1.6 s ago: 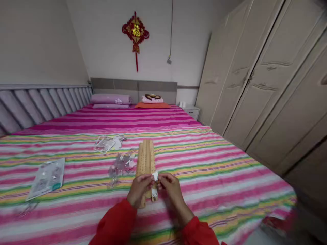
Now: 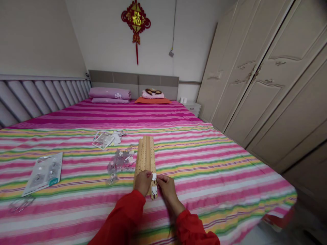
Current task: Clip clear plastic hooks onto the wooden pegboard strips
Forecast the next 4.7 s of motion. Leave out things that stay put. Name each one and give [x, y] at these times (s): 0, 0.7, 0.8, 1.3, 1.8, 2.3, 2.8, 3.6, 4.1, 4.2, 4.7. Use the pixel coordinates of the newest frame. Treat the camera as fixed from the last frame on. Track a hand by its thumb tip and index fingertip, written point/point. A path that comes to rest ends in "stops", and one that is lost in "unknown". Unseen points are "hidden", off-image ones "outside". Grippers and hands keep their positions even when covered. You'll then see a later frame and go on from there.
clear hook with white backing: hidden hidden hidden hidden hidden hidden hidden [119, 157] [119, 163] stops
left hand: [151, 175]/[153, 174] [147, 179]/[154, 175] [147, 182]/[154, 176] [149, 182]/[153, 177] [146, 178]/[152, 174] [128, 161]/[129, 160] [131, 156]/[132, 158] [119, 157]/[118, 157] unknown
right hand: [156, 179]/[154, 177] [160, 178]/[156, 173] [160, 180]/[155, 173] [160, 181]/[152, 175] [160, 179]/[155, 172] [159, 174]/[157, 174] [159, 173]/[156, 173] [143, 171]/[141, 170] [129, 168]/[125, 169] [130, 168]/[126, 171] [131, 169]/[130, 169]

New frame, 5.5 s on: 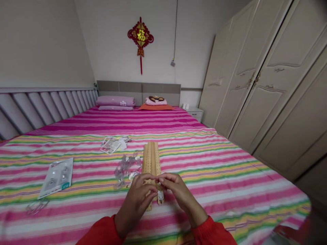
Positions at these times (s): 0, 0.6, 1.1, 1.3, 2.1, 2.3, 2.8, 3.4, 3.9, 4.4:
clear hook with white backing: [157, 182] [153, 206] [158, 191] [159, 186] [161, 185] [161, 178] [160, 168] stops
left hand: [154, 192]/[156, 193] [153, 201]/[152, 203] [159, 196]/[165, 195] [154, 193]/[159, 194] [159, 186]/[156, 190] [160, 178]/[158, 181] [160, 167]/[157, 170] [156, 171]/[156, 172] [156, 172]/[156, 172] unknown
right hand: [160, 178]/[156, 180] [161, 199]/[157, 197] [161, 191]/[162, 185] [164, 187]/[165, 181] [165, 195]/[162, 194] [168, 178]/[166, 179] [161, 166]/[162, 169] [161, 169]/[163, 171] stops

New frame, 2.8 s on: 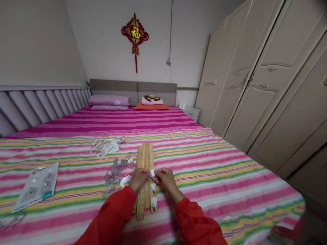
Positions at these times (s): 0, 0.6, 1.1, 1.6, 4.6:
wooden pegboard strip: [153, 177] [153, 177] [153, 177] [153, 177] [158, 185]
clear hook with white backing: [152, 174] [153, 175] [152, 175] [153, 175] [161, 186]
right hand: [154, 170]/[156, 173] [154, 172]/[156, 175] [154, 173]/[157, 175] [154, 173]/[158, 175] [163, 190]/[162, 191]

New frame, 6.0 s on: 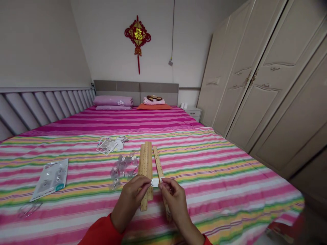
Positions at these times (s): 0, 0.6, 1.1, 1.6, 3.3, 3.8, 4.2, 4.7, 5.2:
wooden pegboard strip: [161, 176] [161, 176] [161, 176] [161, 176] [162, 178] [163, 179] [163, 183] stops
clear hook with white backing: [155, 183] [161, 181] [162, 175] [161, 166] [160, 170] [161, 170] [162, 172] [163, 176] [163, 176]
left hand: [149, 184]/[152, 184] [157, 189]/[157, 188] [161, 175]/[159, 174] [161, 165]/[158, 165] [158, 171]/[158, 169] [157, 169]/[158, 169] unknown
right hand: [160, 184]/[160, 182] [163, 183]/[163, 185] [164, 174]/[166, 178] [162, 164]/[163, 166] [163, 169]/[164, 169] [162, 168]/[163, 171] [163, 171]/[162, 175] [167, 178]/[167, 180] [169, 182]/[169, 183]

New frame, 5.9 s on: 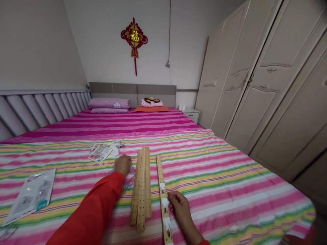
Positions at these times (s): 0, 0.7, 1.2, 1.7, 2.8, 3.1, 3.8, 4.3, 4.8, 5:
clear hook with white backing: hidden [139, 189] [154, 206] [154, 207] [154, 200] [158, 198] [163, 188] [163, 171] [161, 175] [161, 175]
left hand: [131, 161]/[131, 162] [134, 187]/[139, 182] [150, 207]/[148, 208] [150, 213]/[148, 215] [155, 207]/[152, 205] [160, 205]/[157, 201] [162, 190]/[158, 188] [164, 172]/[160, 170] [161, 174]/[159, 174] [160, 175]/[159, 175]
right hand: [169, 194]/[169, 195] [165, 195]/[165, 196] [160, 206]/[158, 205] [159, 209]/[159, 199] [161, 205]/[159, 202] [161, 204]/[162, 196] [165, 190]/[166, 190] [165, 171]/[167, 171] [162, 171]/[165, 175] [163, 172]/[165, 175]

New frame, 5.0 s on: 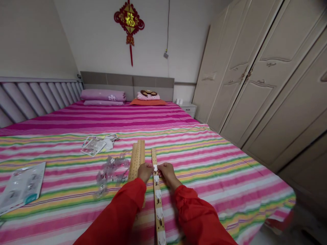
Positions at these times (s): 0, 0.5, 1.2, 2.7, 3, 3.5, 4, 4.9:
wooden pegboard strip: [157, 191] [157, 191] [157, 191] [157, 188] [157, 187] [156, 187] [149, 186] [149, 186]
clear plastic hook: hidden hidden hidden hidden hidden hidden [105, 162] [114, 171]
left hand: [155, 168]/[153, 168] [155, 169]/[153, 168] [154, 170]/[153, 168] [117, 158]/[117, 159] [111, 161]/[112, 161] [109, 160]/[109, 162] [105, 161]/[104, 164] [110, 173]/[110, 175]

